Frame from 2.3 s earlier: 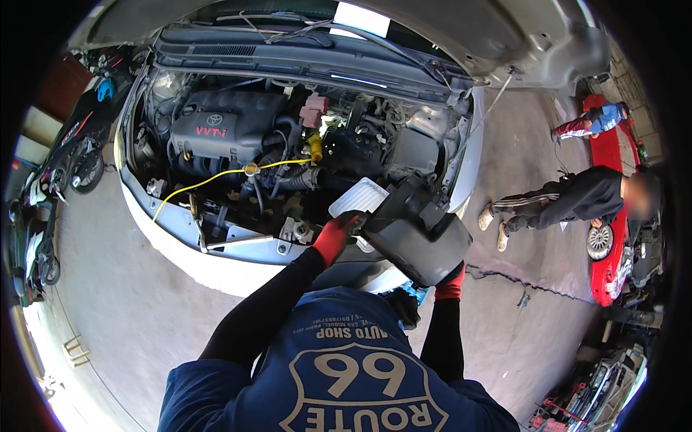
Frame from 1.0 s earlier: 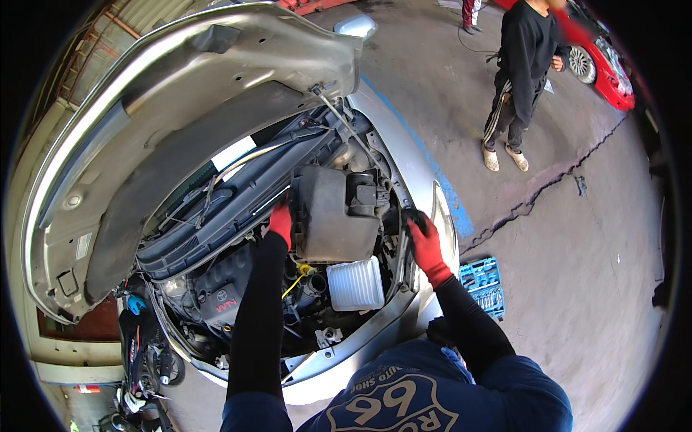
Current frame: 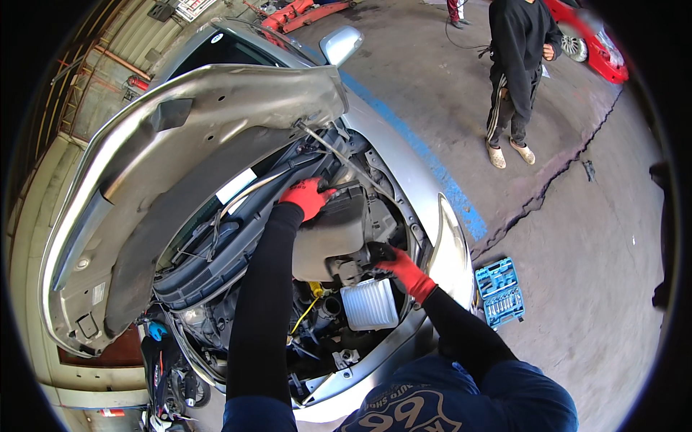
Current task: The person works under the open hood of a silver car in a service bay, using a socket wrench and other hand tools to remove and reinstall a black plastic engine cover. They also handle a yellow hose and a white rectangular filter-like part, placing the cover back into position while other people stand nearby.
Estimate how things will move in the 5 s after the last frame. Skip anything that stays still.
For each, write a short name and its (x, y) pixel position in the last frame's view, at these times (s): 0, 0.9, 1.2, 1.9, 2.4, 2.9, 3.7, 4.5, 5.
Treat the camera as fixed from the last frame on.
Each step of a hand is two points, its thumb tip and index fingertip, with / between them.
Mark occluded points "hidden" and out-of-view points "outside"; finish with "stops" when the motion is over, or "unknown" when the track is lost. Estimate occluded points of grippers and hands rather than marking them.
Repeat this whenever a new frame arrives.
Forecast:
black plastic air box cover: (335, 235) (326, 204) (331, 190) (329, 179) stops
white rectangular air filter: (369, 305) (369, 305) (369, 305) (369, 305) (364, 309) (339, 310) (175, 299) (162, 323) (162, 323)
left hand: (335, 191)/(321, 181) (284, 231)/(285, 227) (303, 212)/(297, 206) (331, 264)/(327, 252) (342, 405)/(342, 399) (295, 416)/(293, 418) (281, 397)/(277, 407) (281, 400)/(277, 410) (274, 396)/(275, 407)
right hand: (375, 264)/(371, 247) (379, 233)/(374, 227) (379, 224)/(372, 218) (393, 234)/(390, 228) (388, 276)/(392, 269) (400, 250)/(395, 245) (222, 227)/(222, 228) (215, 249)/(210, 233) (323, 310)/(322, 296)

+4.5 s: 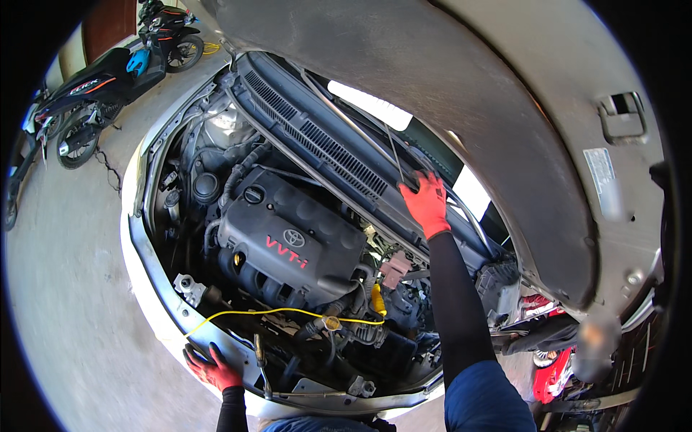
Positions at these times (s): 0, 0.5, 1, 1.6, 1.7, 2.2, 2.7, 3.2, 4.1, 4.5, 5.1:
ratchet wrench: (262, 365) (262, 365) (262, 365) (258, 362) (256, 357) (291, 368) (403, 421) (426, 381) (409, 356) (426, 407) outside
short extension bar with socket: (308, 394) (308, 394) (308, 394) (308, 394) (308, 394) (365, 364) (427, 408) (426, 374) (404, 345) (412, 389) outside
left hand: (210, 347)/(185, 347) (204, 331)/(179, 335) (198, 342)/(176, 338) (275, 389)/(269, 375) (276, 388)/(276, 372) (298, 376)/(293, 370) (390, 420)/(398, 402) (292, 373)/(274, 361) (273, 378)/(252, 367) (375, 398)/(376, 377) outside/(371, 427)
right hand: (404, 185)/(418, 173) (402, 343)/(413, 334) (418, 404)/(421, 399) (349, 411)/(351, 396) (345, 418)/(346, 403) (364, 427)/(368, 412) outside/(403, 420) (429, 374)/(422, 369) (408, 345)/(406, 343) (428, 400)/(423, 393) outside

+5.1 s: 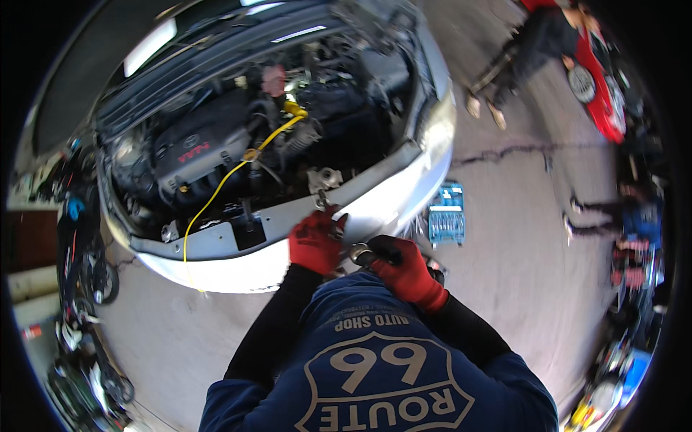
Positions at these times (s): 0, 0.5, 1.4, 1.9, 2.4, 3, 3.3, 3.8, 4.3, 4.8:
ratchet wrench: (378, 256) (457, 274) (429, 218) (427, 218) (466, 230) (438, 241) (358, 263) (270, 279) (274, 269) (278, 259)
short extension bar with socket: (327, 211) (404, 250) (394, 257) (391, 262) hidden hidden hidden hidden (338, 392) (334, 390)
long chrome extension bar: hidden (445, 209) (445, 209) (447, 213) (456, 223) (391, 266) (326, 316) (300, 342) (300, 333) (305, 321)
left hand: (346, 222)/(340, 210) (385, 258)/(394, 253) (379, 282)/(385, 277) (376, 286)/(384, 281) (393, 289)/(384, 293) (345, 305)/(335, 295) (314, 346)/(300, 335) (315, 359)/(301, 351) (320, 348)/(305, 341) (324, 338)/(320, 338)
right hand: (371, 258)/(369, 248) (458, 252)/(455, 255) (429, 217)/(427, 211) (427, 218)/(426, 218) (461, 229)/(462, 229) (426, 244)/(423, 241) (350, 276)/(342, 272) (284, 291)/(283, 292) (267, 285)/(272, 284) (267, 266)/(275, 267)

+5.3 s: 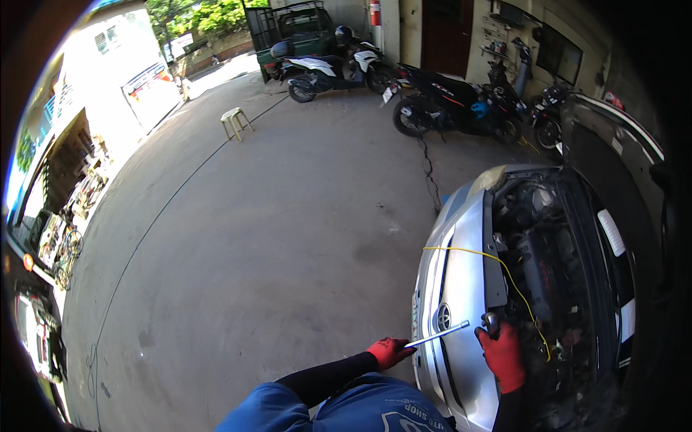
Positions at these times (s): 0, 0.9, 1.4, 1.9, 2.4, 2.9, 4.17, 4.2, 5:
ratchet wrench: (494, 333) (220, 315) (472, 329) (539, 412) (542, 418) outside (558, 425) (558, 425) (551, 419)
short extension bar with socket: hidden hidden hidden (445, 370) (492, 354) (550, 342) hidden hidden (537, 397)
long chrome extension bar: (436, 336) (380, 308) (457, 302) (521, 390) (529, 393) (541, 423) (539, 416) (539, 417) (535, 411)
left hand: (412, 350)/(406, 348) (366, 328)/(362, 333) (412, 328)/(413, 331) (487, 381)/(486, 375) (505, 381)/(503, 378) (537, 405)/(548, 397) (500, 342)/(504, 327) stops
right hand: (479, 334)/(484, 328) (308, 354)/(308, 326) (477, 356)/(479, 348) (531, 416)/(548, 403) (536, 420)/(549, 411) outside (552, 420)/(557, 422) (552, 420)/(557, 422) (545, 413)/(553, 410)

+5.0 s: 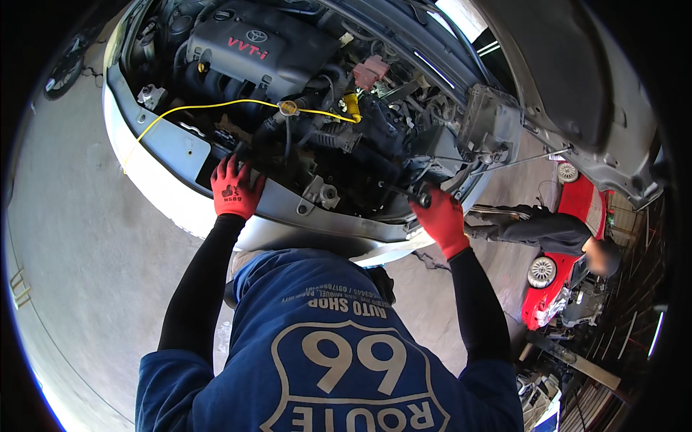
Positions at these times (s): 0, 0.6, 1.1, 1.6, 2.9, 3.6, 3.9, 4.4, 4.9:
ratchet wrench: (430, 199) (418, 146) (441, 176) (416, 154) (397, 167) (401, 164) (391, 148) stops
short extension bar with socket: (382, 185) (394, 168) (405, 172) hidden hidden hidden hidden hidden hidden
long chrome extension bar: (400, 192) (409, 163) (422, 168) hidden (407, 181) hidden hidden hidden hidden
left hand: (262, 177)/(249, 160) (259, 176)/(247, 160) (261, 175)/(246, 155) (413, 157)/(405, 163) (258, 205)/(246, 184) (404, 166)/(415, 153) (401, 170)/(393, 151) (400, 171)/(391, 153) (396, 161)/(395, 144)
right hand: (414, 199)/(424, 185) (449, 134)/(443, 132) (454, 144)/(453, 152) (443, 134)/(430, 128) (440, 161)/(429, 155) (392, 164)/(409, 157) (381, 148)/(400, 140) (392, 155)/(406, 145) (385, 155)/(396, 143)

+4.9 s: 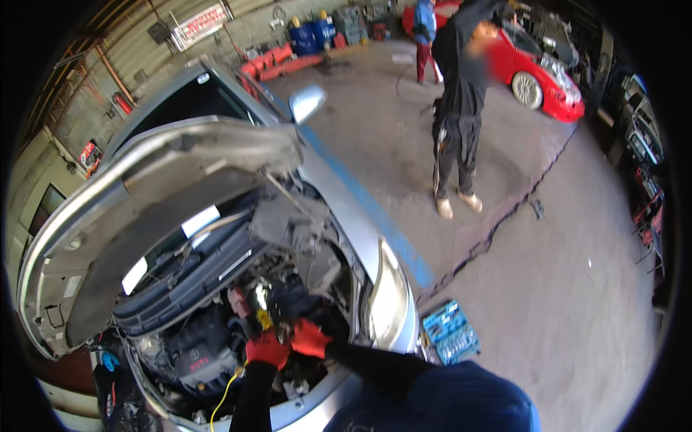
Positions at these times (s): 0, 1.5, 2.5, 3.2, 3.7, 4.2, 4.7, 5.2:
right hand: (285, 337)/(282, 321) (279, 330)/(284, 322) (288, 336)/(290, 328) (290, 333)/(291, 326) (292, 331)/(294, 325) (295, 333)/(301, 324) (296, 329)/(304, 322) (297, 332)/(297, 322)

